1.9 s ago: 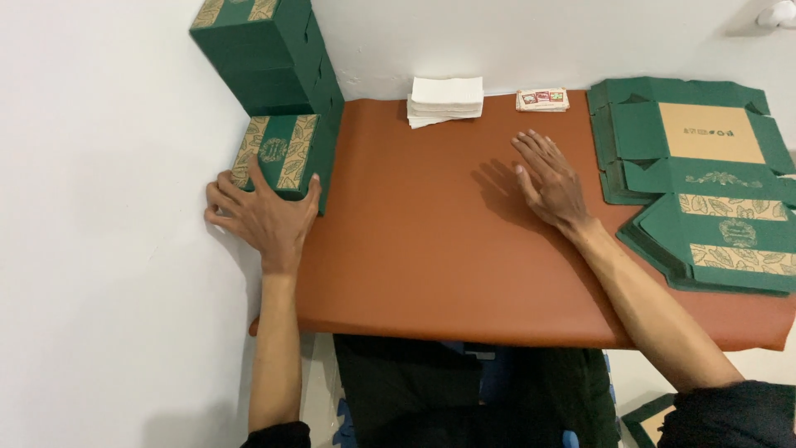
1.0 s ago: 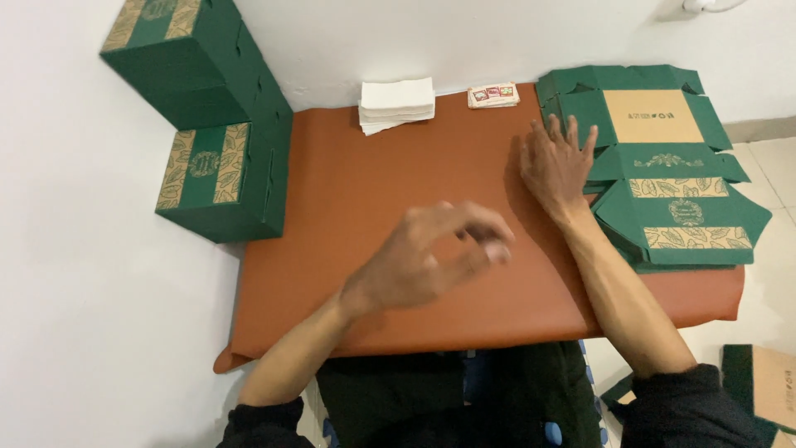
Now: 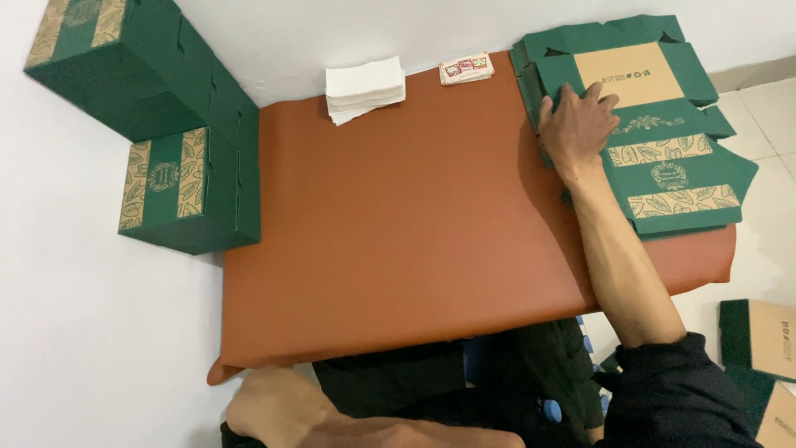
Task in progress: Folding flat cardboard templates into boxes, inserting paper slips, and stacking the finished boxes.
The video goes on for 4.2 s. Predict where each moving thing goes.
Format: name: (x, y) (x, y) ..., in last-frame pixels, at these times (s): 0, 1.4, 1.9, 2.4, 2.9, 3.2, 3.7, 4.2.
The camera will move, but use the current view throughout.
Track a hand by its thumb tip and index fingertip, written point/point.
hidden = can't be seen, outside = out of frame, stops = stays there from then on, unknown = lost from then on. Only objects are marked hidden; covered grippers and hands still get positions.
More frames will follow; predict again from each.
green and brown cardboard template: (643, 128) (621, 93) (422, 209) (420, 220) (421, 214) (420, 210) (404, 212) (401, 210)
left hand: outside (359, 168)/(351, 137) (374, 172)/(353, 127) (369, 165)/(340, 149) (374, 174)/(352, 149) stops
right hand: (545, 103)/(566, 91) (736, 42)/(712, 43) (514, 145)/(513, 143) (502, 152)/(511, 148) (465, 141)/(473, 133) (464, 130)/(469, 127) (428, 210)/(431, 192) (437, 341)/(386, 305)

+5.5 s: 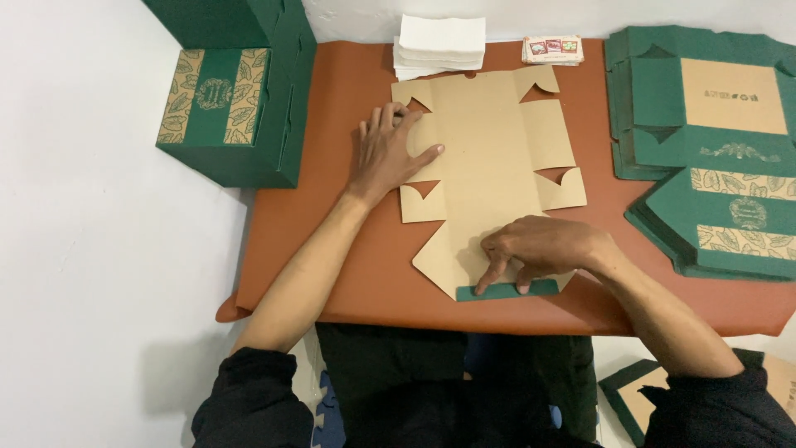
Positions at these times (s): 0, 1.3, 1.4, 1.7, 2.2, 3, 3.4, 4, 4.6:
green and brown cardboard template: (490, 193) (487, 200) (488, 200) (488, 204) (494, 204) (491, 204) (491, 200) (490, 210) (488, 246)
left hand: (438, 149)/(420, 119) (433, 142)/(441, 134) (429, 142)/(437, 134) (429, 157)/(434, 127) (445, 266)/(423, 237) (487, 278)/(473, 244) (432, 271)/(443, 255) (456, 326)/(466, 315) (453, 286)/(453, 276)
right hand: (526, 285)/(483, 293) (519, 278)/(514, 266) (515, 294)/(514, 269) (507, 299)/(511, 265) (507, 298)/(510, 269) (511, 293)/(506, 264) (554, 289)/(552, 272) (530, 333)/(522, 323) (567, 281)/(575, 262)

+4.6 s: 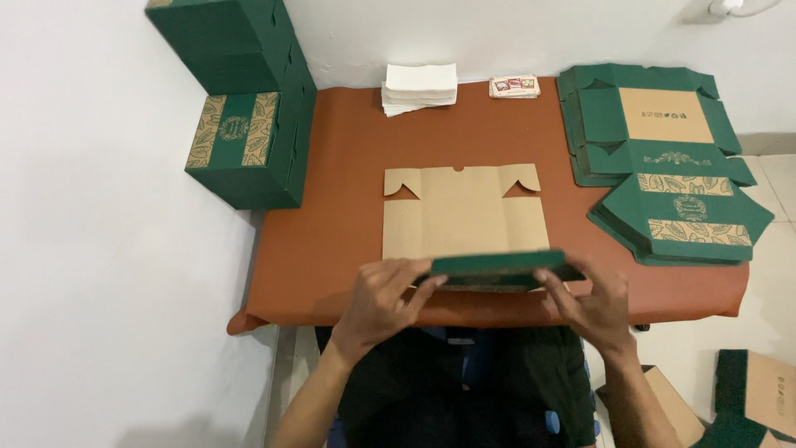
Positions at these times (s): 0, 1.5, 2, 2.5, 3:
green and brown cardboard template: (468, 243) (457, 200) (455, 199) (453, 194) (453, 188)
left hand: (440, 277)/(439, 268) (455, 195)/(440, 161) (454, 195)/(442, 159) (436, 175)/(414, 147) (436, 181)/(404, 142)
right hand: (539, 271)/(542, 253) (457, 179)/(456, 154) (457, 182)/(456, 153) (458, 176)/(465, 143) (472, 160)/(475, 140)

